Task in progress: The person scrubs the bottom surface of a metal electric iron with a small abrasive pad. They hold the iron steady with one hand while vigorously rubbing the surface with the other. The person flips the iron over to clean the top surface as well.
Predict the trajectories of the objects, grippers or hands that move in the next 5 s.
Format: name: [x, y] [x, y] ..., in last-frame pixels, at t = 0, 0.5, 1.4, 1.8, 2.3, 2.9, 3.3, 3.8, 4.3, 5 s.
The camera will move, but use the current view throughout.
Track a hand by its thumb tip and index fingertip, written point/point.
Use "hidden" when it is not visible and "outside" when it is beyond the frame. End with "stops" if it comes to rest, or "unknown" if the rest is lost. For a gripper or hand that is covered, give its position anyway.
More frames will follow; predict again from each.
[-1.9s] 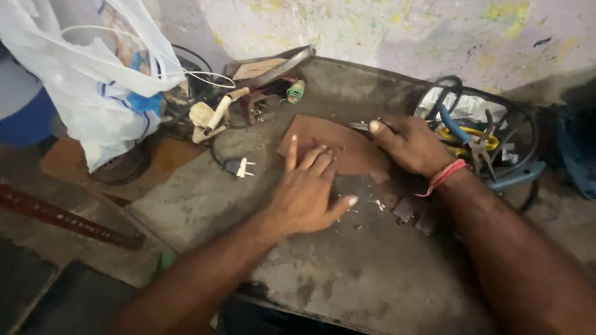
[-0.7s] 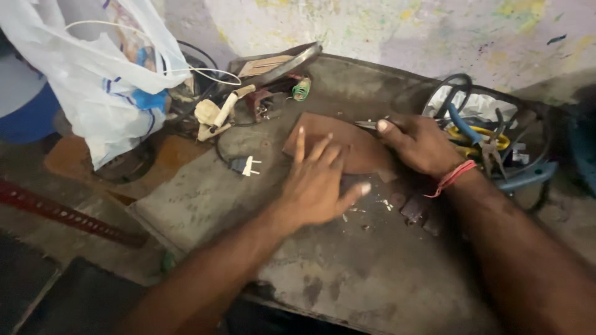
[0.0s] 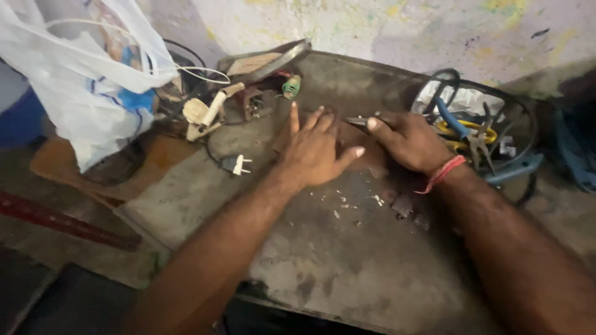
left hand: [362, 150]/[332, 113] [358, 159]/[331, 123] [359, 205]/[332, 155] [364, 201]/[335, 147] [367, 196]/[339, 142] [355, 209]/[328, 156] [368, 168]/[338, 124] [365, 159]/[333, 119] [353, 149]/[332, 121] [339, 119]/[345, 70]
right hand: [373, 125]/[379, 130] [374, 127]/[376, 129] [371, 128]/[377, 128] [373, 125]/[373, 122] [375, 125]/[377, 122] [370, 124]/[375, 127] [375, 124]/[373, 120] [374, 123]/[375, 121] [376, 124]/[380, 124] [370, 129]/[375, 96]

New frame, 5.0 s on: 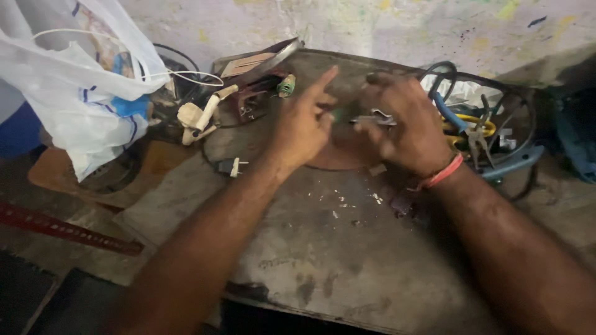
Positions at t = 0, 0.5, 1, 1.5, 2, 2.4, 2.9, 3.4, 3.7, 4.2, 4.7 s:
iron soleplate, rusty on one side and silver on the other: [341, 147] [341, 147] [328, 141] [325, 143] [324, 142] [322, 144] [320, 144] [319, 144] [322, 142] stops
small piece of sandpaper with green backing: [333, 115] [361, 115] [364, 126] [362, 136] hidden hidden hidden hidden hidden hidden hidden
left hand: [329, 117]/[332, 68] [345, 105]/[348, 96] [316, 104]/[303, 82] [316, 106]/[305, 96] [317, 110]/[304, 100] [313, 112]/[304, 105] stops
right hand: [359, 126]/[362, 92] [367, 129]/[375, 125] [370, 138]/[355, 124] [363, 150]/[358, 137] [372, 183]/[355, 154] [354, 143]/[333, 130] [353, 138]/[335, 127] [358, 145]/[345, 132] [373, 170]/[344, 147] [373, 175]/[357, 154] [379, 178]/[359, 152]

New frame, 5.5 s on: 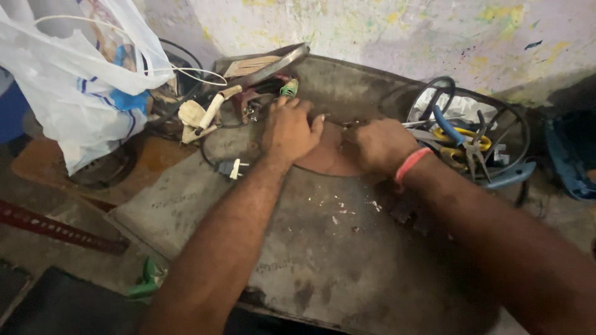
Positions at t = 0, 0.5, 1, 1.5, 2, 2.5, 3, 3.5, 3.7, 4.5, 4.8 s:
right hand: [361, 150]/[353, 142] [359, 151]/[360, 146] [360, 150]/[351, 144] [361, 151]/[352, 144] [371, 169]/[347, 144] [378, 175]/[348, 153] [384, 188]/[354, 158] [384, 192]/[355, 169] [361, 160]/[364, 155] [374, 175]/[354, 156] [361, 148]/[366, 149]

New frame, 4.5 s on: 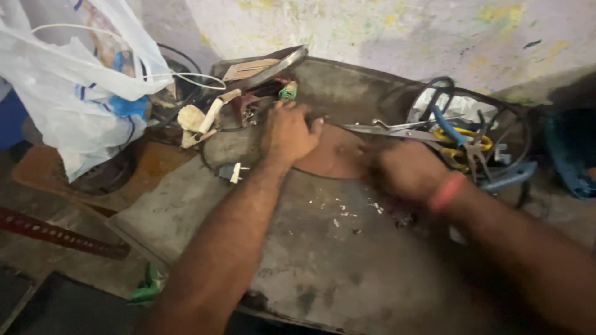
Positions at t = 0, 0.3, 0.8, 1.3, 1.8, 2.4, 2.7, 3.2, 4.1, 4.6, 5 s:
iron soleplate, rusty on one side and silver on the other: [331, 151] [328, 154] [329, 150] [328, 150] [328, 152] [325, 151] [321, 145] [331, 148] [338, 128] [344, 113] [338, 128]
small piece of sandpaper with green backing: hidden hidden hidden hidden hidden hidden [366, 107] [378, 114] [386, 97] [378, 92] [365, 95]
left hand: [320, 122]/[307, 112] [319, 122]/[306, 111] [319, 121]/[306, 112] [317, 121]/[306, 111] [318, 123]/[307, 110] [317, 118]/[308, 110] [258, 78]/[290, 68] [313, 141]/[302, 122] [325, 127]/[323, 116] [338, 124]/[302, 64] [321, 100]/[318, 81]
right hand: [372, 176]/[353, 156] [360, 149]/[365, 149] [368, 165]/[352, 146] [373, 169]/[360, 157] [381, 178]/[355, 160] [362, 163]/[346, 150] [368, 131]/[362, 114] [388, 142]/[383, 123] [381, 128]/[381, 112] [371, 122]/[376, 119] [360, 127]/[366, 121]

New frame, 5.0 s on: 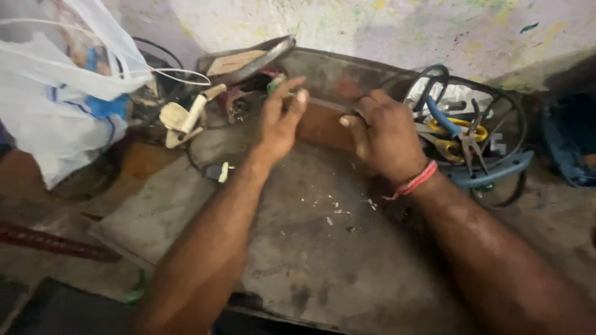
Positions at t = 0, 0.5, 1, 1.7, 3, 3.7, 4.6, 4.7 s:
iron soleplate, rusty on one side and silver on the other: [323, 124] [318, 127] [303, 153] [299, 152] [297, 159] [299, 158] [299, 149] [296, 149]
small piece of sandpaper with green backing: [348, 88] [340, 89] [345, 100] [315, 126] [318, 121] [322, 122] [311, 133] [309, 131]
left hand: [304, 96]/[300, 75] [308, 85]/[268, 53] [288, 103]/[284, 66] [290, 104]/[292, 75] [308, 119]/[313, 110] [310, 122]/[312, 111] [280, 88]/[295, 74] [280, 88]/[296, 76]
right hand: [345, 122]/[351, 116] [322, 127]/[335, 117] [351, 123]/[346, 86] [322, 137]/[319, 128] [325, 135]/[326, 119] [329, 134]/[333, 116] [330, 151]/[314, 135] [324, 160]/[312, 141]

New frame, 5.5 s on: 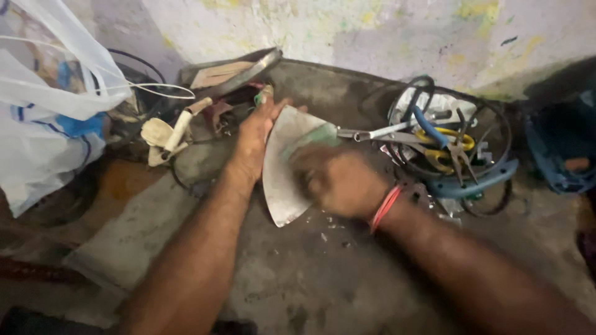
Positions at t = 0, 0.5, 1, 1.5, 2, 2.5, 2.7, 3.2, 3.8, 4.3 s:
iron soleplate, rusty on one side and silver on the other: [289, 163] [295, 168] [305, 160] [293, 163] [298, 167] [300, 152] [295, 170] [300, 164] [292, 158] [301, 166]
small piece of sandpaper with green backing: [313, 140] [295, 156] [341, 129] [298, 178] [310, 142] [290, 180] [305, 153] hidden hidden hidden
left hand: [267, 97]/[294, 102] [267, 96]/[301, 104] [271, 99]/[301, 102] [273, 101]/[302, 105] [272, 99]/[304, 103] [272, 99]/[302, 104] [275, 98]/[303, 103] [277, 96]/[311, 104] [270, 96]/[306, 104] [272, 98]/[309, 108]
right hand: [315, 181]/[293, 163] [316, 172]/[303, 165] [337, 123]/[346, 120] [298, 161]/[312, 151] [313, 150]/[316, 143] [290, 178]/[295, 166] [297, 153]/[302, 142] [307, 143]/[309, 131] [301, 161]/[295, 149] [305, 140]/[305, 131]

